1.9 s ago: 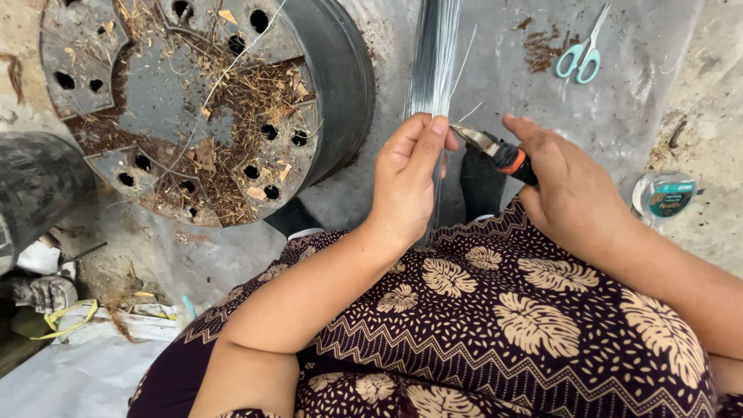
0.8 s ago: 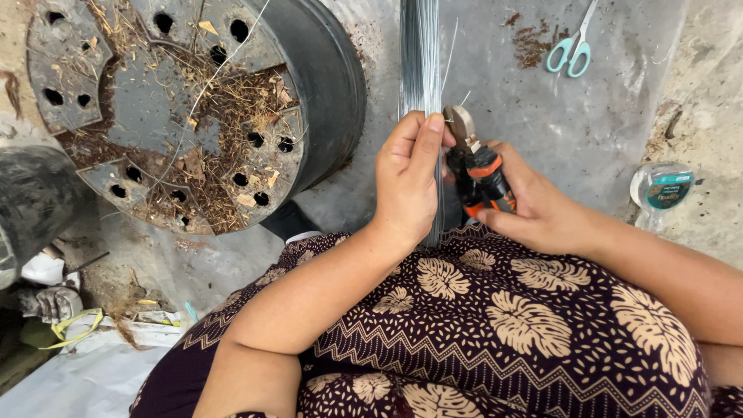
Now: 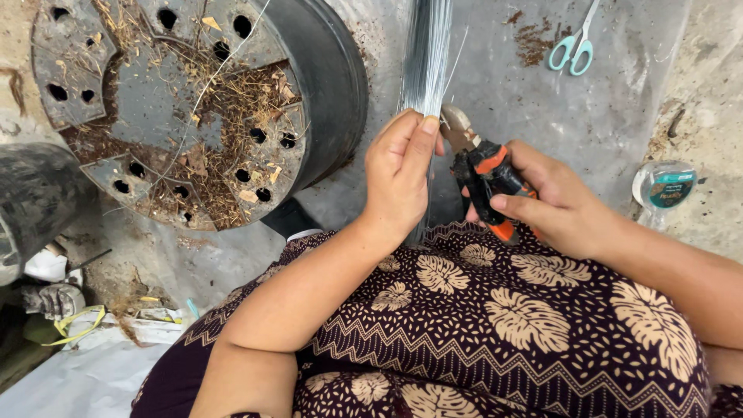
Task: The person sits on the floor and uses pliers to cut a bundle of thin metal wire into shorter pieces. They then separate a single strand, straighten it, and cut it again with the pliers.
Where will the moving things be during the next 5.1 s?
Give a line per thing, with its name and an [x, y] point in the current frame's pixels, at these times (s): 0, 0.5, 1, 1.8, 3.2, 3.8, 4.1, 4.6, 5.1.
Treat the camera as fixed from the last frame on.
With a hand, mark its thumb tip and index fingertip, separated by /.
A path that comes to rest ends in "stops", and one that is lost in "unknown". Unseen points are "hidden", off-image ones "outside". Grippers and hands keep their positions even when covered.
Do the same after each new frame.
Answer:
coil of silver wire: [426, 81] [425, 81] [457, 119] [462, 124] [433, 64] [437, 69] [435, 71] stops
orange and black pliers: [488, 172] [492, 198] [512, 196] [508, 206] [551, 125] stops
light blue scissors: [577, 43] [577, 43] [577, 43] [577, 43] [573, 52] [498, 165] [477, 164] [470, 163] [480, 157]
left hand: [430, 121]/[434, 150] [425, 136]/[408, 152] [431, 180]/[405, 183] [445, 183]/[418, 181] [378, 147]/[393, 163] [409, 147]/[417, 170] [408, 140]/[415, 171] [409, 142]/[412, 172] [412, 137]/[412, 167]
right hand: [494, 200]/[479, 181] [506, 207]/[462, 186] [543, 193]/[481, 184] [536, 203]/[490, 218] [562, 57]/[603, 37] [505, 179]/[492, 158] [475, 197]/[478, 153] [475, 183]/[487, 158] [493, 167]/[519, 144]

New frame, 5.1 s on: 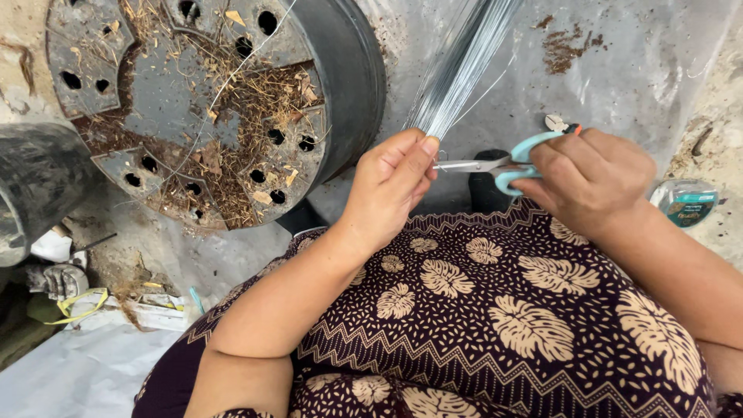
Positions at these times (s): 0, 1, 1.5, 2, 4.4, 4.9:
coil of silver wire: [457, 79] [460, 75] [469, 75] [469, 103] [496, 52] [498, 42]
light blue scissors: [499, 166] [577, 70] [585, 67] stops
left hand: [430, 142]/[428, 173] [433, 161]/[427, 161] [445, 161]/[433, 160] [466, 179]/[468, 159] outside [379, 6]/outside
right hand: [510, 177]/[540, 155] [570, 93]/[597, 57] [455, 170]/[463, 161] [470, 191]/[469, 177] unknown

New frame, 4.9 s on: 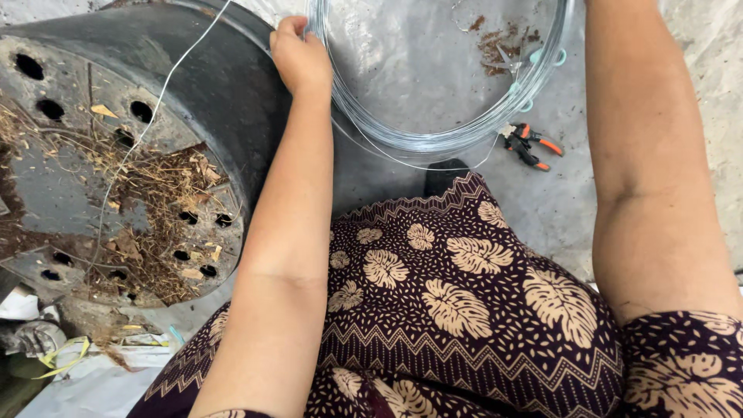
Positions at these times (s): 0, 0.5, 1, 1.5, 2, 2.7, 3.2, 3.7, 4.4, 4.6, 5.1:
coil of silver wire: [439, 41] [431, 44] [431, 44] [429, 42] [429, 47] [433, 44] [424, 31] stops
bent piece of thin wire: [139, 137] [139, 137] [139, 137] [139, 137] [139, 137] [139, 137] [139, 137] [139, 137] [139, 137] [139, 137] [203, 91]
left hand: [309, 20]/[299, 0] [354, 116]/[330, 97] [377, 146]/[373, 149] [425, 171]/[429, 132] [429, 159]/[427, 152] [431, 157]/[429, 152] [431, 176]/[433, 141] [368, 213]/[392, 207] [213, 264]/[228, 251] [106, 220]/[136, 219] [118, 178]/[127, 169]

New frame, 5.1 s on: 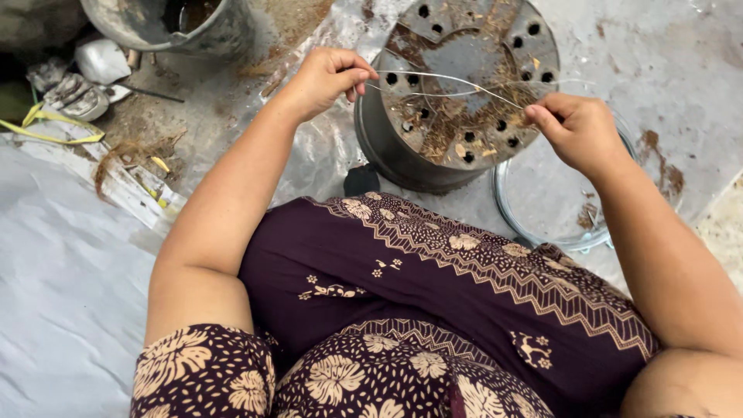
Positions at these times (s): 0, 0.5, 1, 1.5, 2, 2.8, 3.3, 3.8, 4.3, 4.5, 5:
bent piece of thin wire: [462, 94] [474, 112] [483, 115] [485, 118] [480, 115] [443, 81] [439, 135] [437, 137] [430, 118] [428, 123] hidden
left hand: [366, 76]/[372, 78] [342, 96]/[341, 87] [358, 109]/[365, 100] [357, 105]/[362, 95] [354, 115]/[363, 100] [415, 108]/[426, 74] [507, 118]/[486, 97] [536, 91]/[523, 88] [508, 130]/[521, 108] [469, 183]/[503, 152] [458, 201]/[493, 170]
right hand: [531, 113]/[534, 117] [526, 135]/[534, 131] [523, 134]/[531, 136] [531, 131]/[540, 136] [527, 129]/[536, 134] [507, 132]/[521, 127] [494, 166]/[505, 164] [481, 160]/[498, 147] [484, 168]/[496, 155] [503, 184]/[509, 174] [540, 152]/[546, 142]

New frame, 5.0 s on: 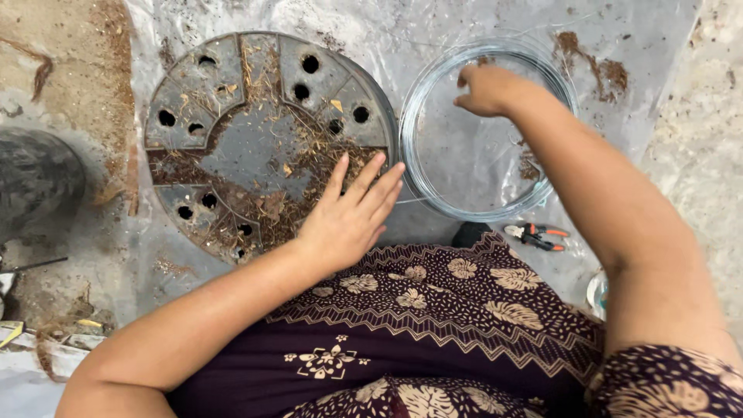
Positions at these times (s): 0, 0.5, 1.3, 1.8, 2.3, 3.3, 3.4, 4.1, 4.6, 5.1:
bent piece of thin wire: hidden hidden hidden [332, 202] [363, 201] [405, 198] [399, 202] [394, 256] [394, 268] [397, 265]
left hand: [380, 230]/[397, 182] [383, 233]/[386, 218] [382, 231]/[387, 215] [397, 232]/[405, 220] [342, 211]/[329, 206] [341, 167]/[391, 131] [343, 182]/[395, 144] [356, 244]/[383, 255] [363, 275]/[395, 279] [351, 268]/[398, 277]
right hand: [456, 104]/[461, 85] [449, 57]/[450, 48] [475, 62]/[476, 56] [473, 8]/outside [433, 194]/[432, 194] [438, 214]/[440, 218] [438, 218]/[439, 222] [419, 256]/[414, 250] [409, 258]/[394, 255] [400, 258]/[384, 249]

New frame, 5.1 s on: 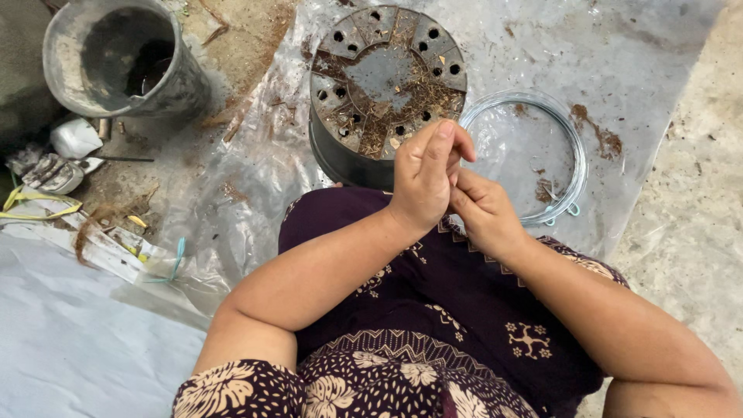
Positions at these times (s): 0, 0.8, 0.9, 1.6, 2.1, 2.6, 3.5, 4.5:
bent piece of thin wire: [455, 174] [493, 155] [492, 154] [494, 156] [479, 127] [357, 141] [343, 137] [342, 153]
left hand: [444, 127]/[465, 158] [489, 162]/[489, 181] [490, 162]/[489, 181] [490, 164]/[487, 185] [468, 132]/[472, 152] [213, 37]/[245, 74] [145, 75]/[161, 96] [165, 70]/[182, 93]
right hand: [449, 190]/[435, 188] [507, 151]/[507, 152] [504, 153]/[506, 153] [502, 157]/[509, 155] [487, 142]/[486, 123] [447, 176]/[449, 178] [522, 173]/[539, 179] [469, 195]/[469, 191]

